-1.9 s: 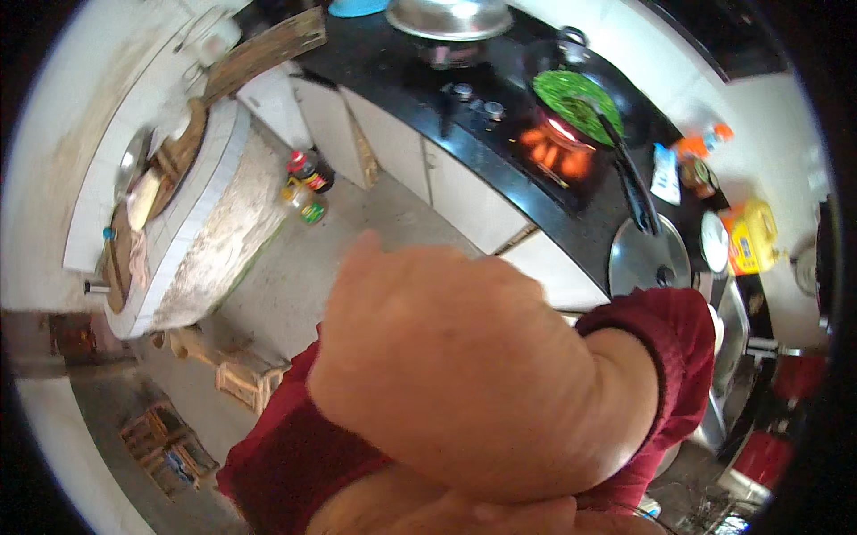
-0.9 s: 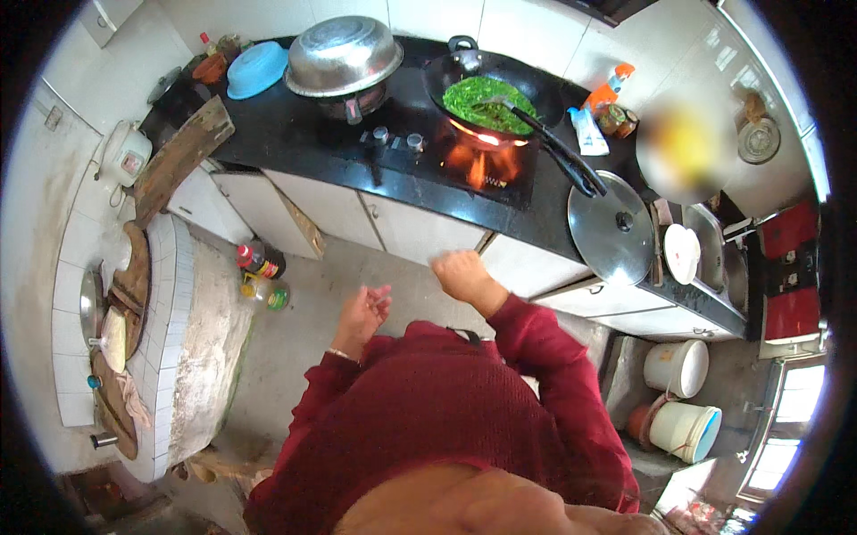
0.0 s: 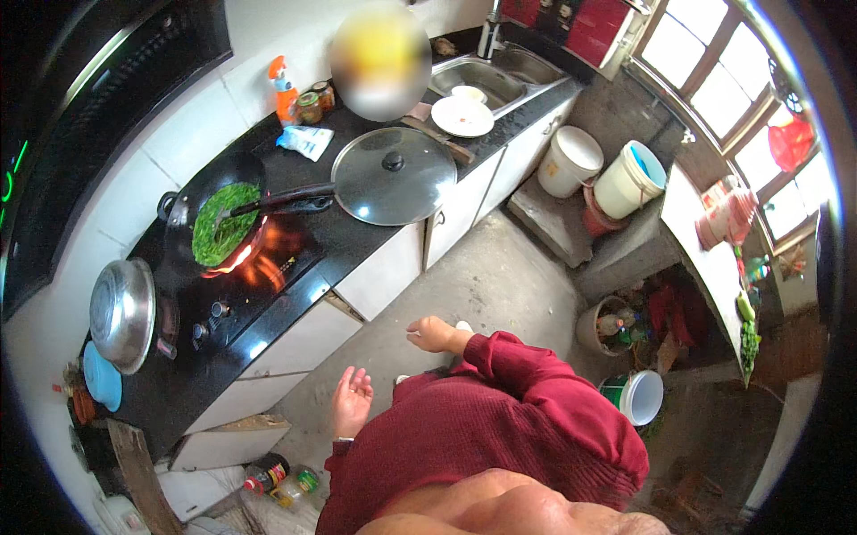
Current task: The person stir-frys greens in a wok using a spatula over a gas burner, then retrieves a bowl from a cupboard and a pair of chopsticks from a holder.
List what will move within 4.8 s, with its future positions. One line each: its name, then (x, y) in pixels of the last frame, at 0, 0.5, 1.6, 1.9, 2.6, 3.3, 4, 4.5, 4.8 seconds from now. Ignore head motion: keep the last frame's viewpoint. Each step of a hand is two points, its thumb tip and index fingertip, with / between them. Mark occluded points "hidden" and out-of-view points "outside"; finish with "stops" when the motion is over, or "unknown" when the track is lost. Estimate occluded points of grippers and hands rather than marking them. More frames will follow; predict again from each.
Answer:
left hand: (344, 375)/(351, 367) (440, 318)/(458, 314) (531, 247)/(537, 250) (553, 231)/(563, 237) (484, 293)/(474, 299) (517, 186)/(512, 198) (512, 94)/(504, 92) outside outside
right hand: (412, 341)/(409, 328) (443, 322)/(435, 315) (562, 254)/(564, 232) (557, 248)/(555, 238) (577, 268)/(576, 278) (582, 202)/(573, 201) outside outside (631, 6)/outside

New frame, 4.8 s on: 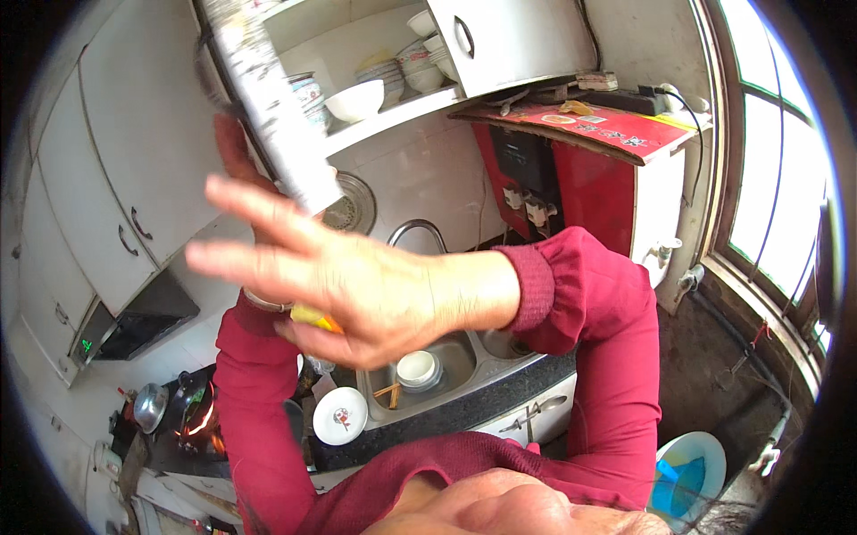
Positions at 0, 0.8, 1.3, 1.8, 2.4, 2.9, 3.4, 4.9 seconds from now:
white cupboard door: (261, 94) (171, 189) (165, 209) (169, 229) (155, 216) (154, 227) (154, 224) (164, 218)
small steel bowl: hidden (261, 92) (261, 92) (250, 97) (258, 92) (264, 75) (312, 57) (300, 95)
white bowl with blue pattern: (303, 86) (303, 86) (303, 86) (303, 86) (303, 86) (303, 86) (303, 86) (241, 109)
left hand: (330, 171)/(237, 125) (226, 223)/(197, 199) (224, 223)/(205, 204) (230, 234)/(204, 209) (232, 243)/(205, 212) (232, 257)/(204, 224) (230, 243)/(208, 216) (238, 239)/(211, 221)
right hand: (306, 318)/(223, 246) (369, 214)/(343, 201) (353, 180)/(340, 171) (293, 89)/(291, 83) (283, 90)/(293, 86) (285, 60)/(291, 59) (343, 39)/(351, 39) (276, 106)/(283, 91)

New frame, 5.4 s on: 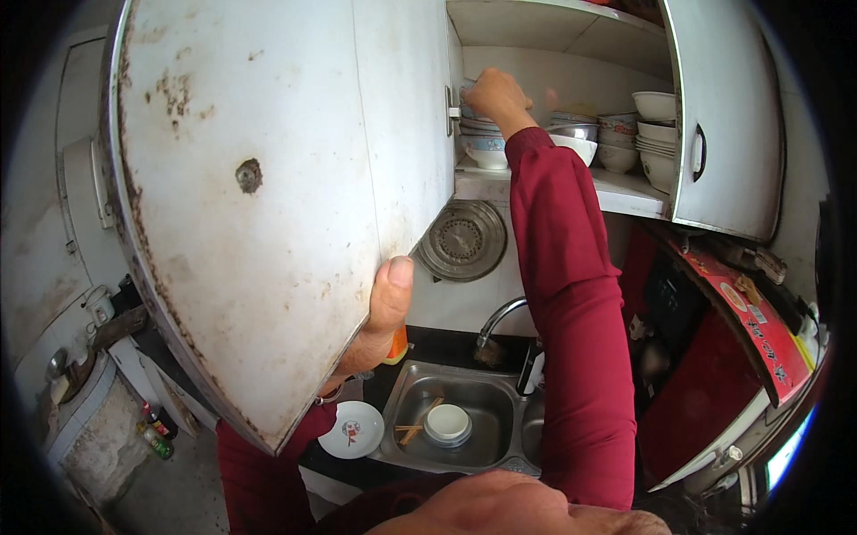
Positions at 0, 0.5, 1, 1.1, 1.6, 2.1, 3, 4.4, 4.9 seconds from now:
white cupboard door: (281, 187) (274, 195) (319, 191) (291, 189) (338, 194) stops
white bowl with blue pattern: (471, 94) (470, 77) (552, 124) (509, 210) (393, 359) (374, 389) (349, 428) (274, 468) (259, 472)
white bowl with blue pattern: (478, 116) (478, 116) (478, 116) (478, 116) (478, 116) (473, 109) (503, 60) (249, 454) (250, 465)
left hand: (384, 262)/(357, 206) (365, 269)/(339, 213) (420, 289)/(390, 217) (407, 327)/(381, 254) (364, 354)/(399, 348) unknown
right hand: (480, 97)/(481, 88) (470, 83)/(475, 77) (540, 155)/(555, 150) (519, 253)/(532, 245) (470, 250)/(470, 234) (480, 106)/(481, 97) (502, 70)/(512, 66) (257, 483)/(253, 477) (243, 437)/(219, 406)

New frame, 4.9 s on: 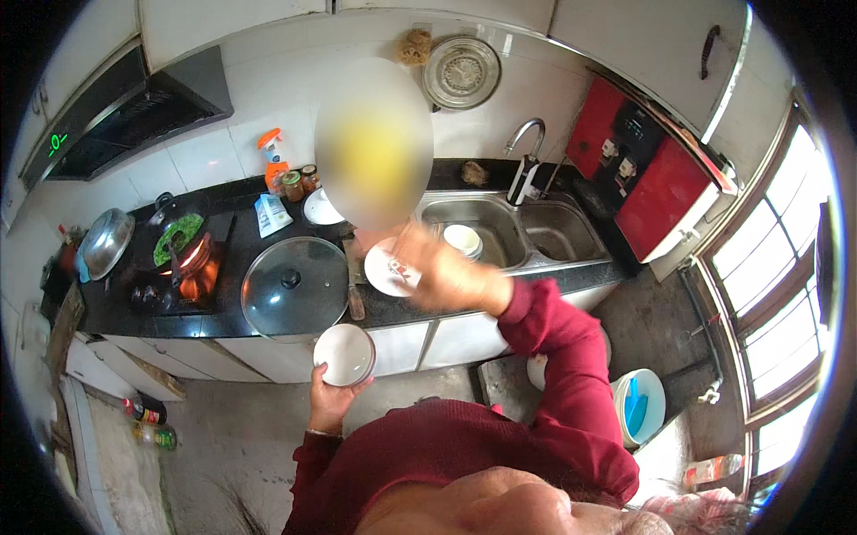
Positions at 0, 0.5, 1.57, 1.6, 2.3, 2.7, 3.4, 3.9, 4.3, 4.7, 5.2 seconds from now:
white cupboard door: (649, 53) (605, 25) hidden hidden hidden hidden hidden hidden hidden hidden hidden
white bowl with blue pattern: (345, 360) (336, 378) (303, 432) (295, 435) (203, 471) (134, 443) (70, 347) (89, 353) (107, 361) (116, 362) (121, 364)
white bowl with blue pattern: (344, 353) (331, 374) (291, 434) (282, 438) (186, 472) (123, 438) (63, 348) (81, 346) (98, 354) (107, 356) (112, 357)
black wok with greens: (177, 235) (177, 235) (177, 235) (177, 235) (177, 235) (177, 235) (177, 235) (177, 235) (177, 235) (177, 235) (155, 239)
left hand: (324, 361)/(344, 345) (315, 387)/(329, 369) (299, 450)/(291, 430) (293, 453)/(285, 433) (204, 487)/(194, 476) (140, 458)/(124, 448) (72, 360)/(63, 345) (88, 360)/(88, 350) (105, 369)/(111, 360) (113, 371)/(120, 361) (119, 374)/(125, 364)
right hand: (408, 282)/(379, 253) (621, 96)/(627, 60) (363, 320)/(352, 324) (353, 332)/(342, 336) (199, 458)/(204, 458) (133, 429)/(128, 427) (119, 351)/(117, 339) (128, 364)/(132, 357) (147, 369)/(152, 362) (182, 341)/(191, 330) (202, 288)/(220, 268)

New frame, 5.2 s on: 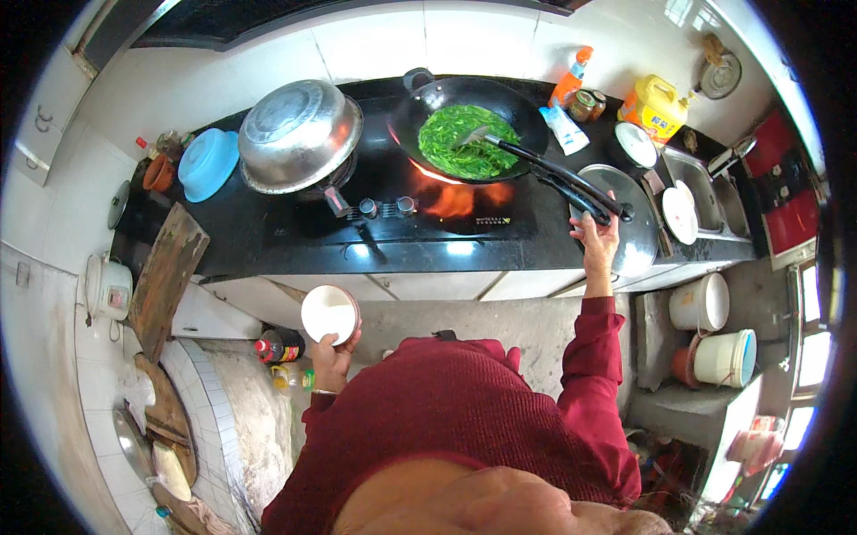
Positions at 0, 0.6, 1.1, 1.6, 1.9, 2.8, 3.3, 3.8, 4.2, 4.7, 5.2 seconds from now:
white bowl with blue pattern: (333, 318) (350, 315) (368, 316) (381, 321) (397, 325) (405, 373) (391, 499) (427, 516) outside outside outside
white bowl with blue pattern: (329, 314) (346, 311) (364, 312) (379, 316) (399, 322) (413, 375) (393, 504) (432, 521) outside outside outside
small wooden chair: outside outside outside outside outside outside outside outside outside (261, 504) (275, 520)
left hand: (336, 336)/(337, 315) (352, 332)/(351, 311) (368, 335)/(370, 314) (371, 335)/(384, 320) (378, 331)/(394, 328) (389, 354)/(410, 372) (389, 477)/(401, 495) (417, 506)/(435, 513) outside outside outside
right hand: (588, 215)/(609, 196) (594, 201)/(599, 189) (594, 201)/(600, 187) (531, 337)/(533, 329) (480, 400)/(484, 395) (308, 447)/(316, 450) (275, 474)/(282, 472) (277, 528)/(285, 518) (282, 521)/(287, 516) (230, 451)/(235, 440) (249, 496)/(247, 486)

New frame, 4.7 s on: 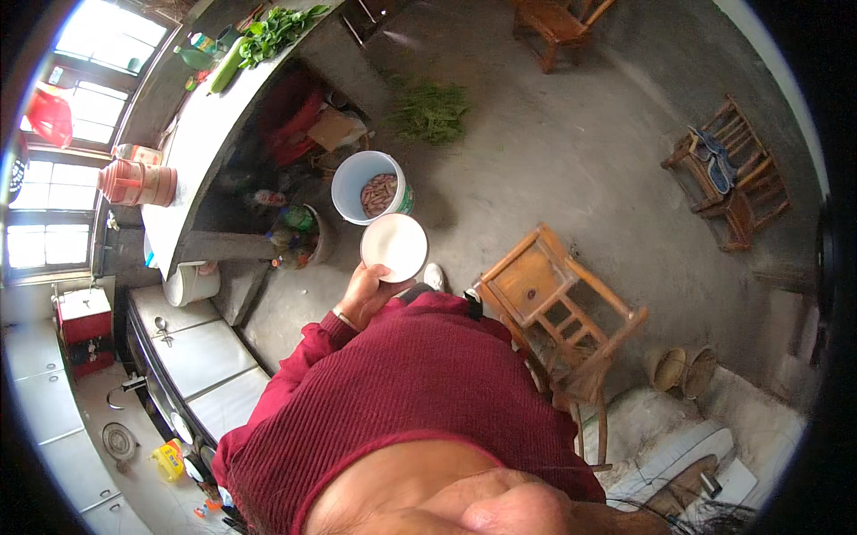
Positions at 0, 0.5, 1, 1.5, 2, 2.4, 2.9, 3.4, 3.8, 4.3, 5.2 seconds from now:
white bowl with blue pattern: (395, 251) (367, 167) (323, 139) (310, 99) (281, 98) (259, 112) (254, 117) (250, 120) (252, 122) (252, 123) (248, 115)
white bowl with blue pattern: (394, 247) (365, 164) (320, 138) (307, 99) (277, 99) (256, 114) (252, 118) (248, 121) (250, 124) (250, 125) (246, 116)
small wooden chair: (552, 301) (548, 271) hidden hidden hidden hidden hidden hidden hidden hidden hidden
pair of wooden chopsticks: hidden hidden hidden hidden hidden hidden hidden (159, 9) (162, 7) outside outside
left hand: (388, 270)/(392, 245) (360, 183)/(364, 166) (323, 147)/(322, 139) (312, 104)/(306, 102) (284, 101)/(276, 102) (262, 115)/(253, 118) (256, 115)/(250, 124) (252, 118)/(248, 127) (254, 121)/(250, 130) (254, 121)/(251, 130) (250, 114)/(246, 122)
right hand: (555, 377)/(555, 378) (561, 313)/(566, 316) (487, 121)/(486, 121) (424, 8)/(422, 11) outside outside outside (154, 6)/(148, 6) (150, 9)/(152, 6) outside unknown

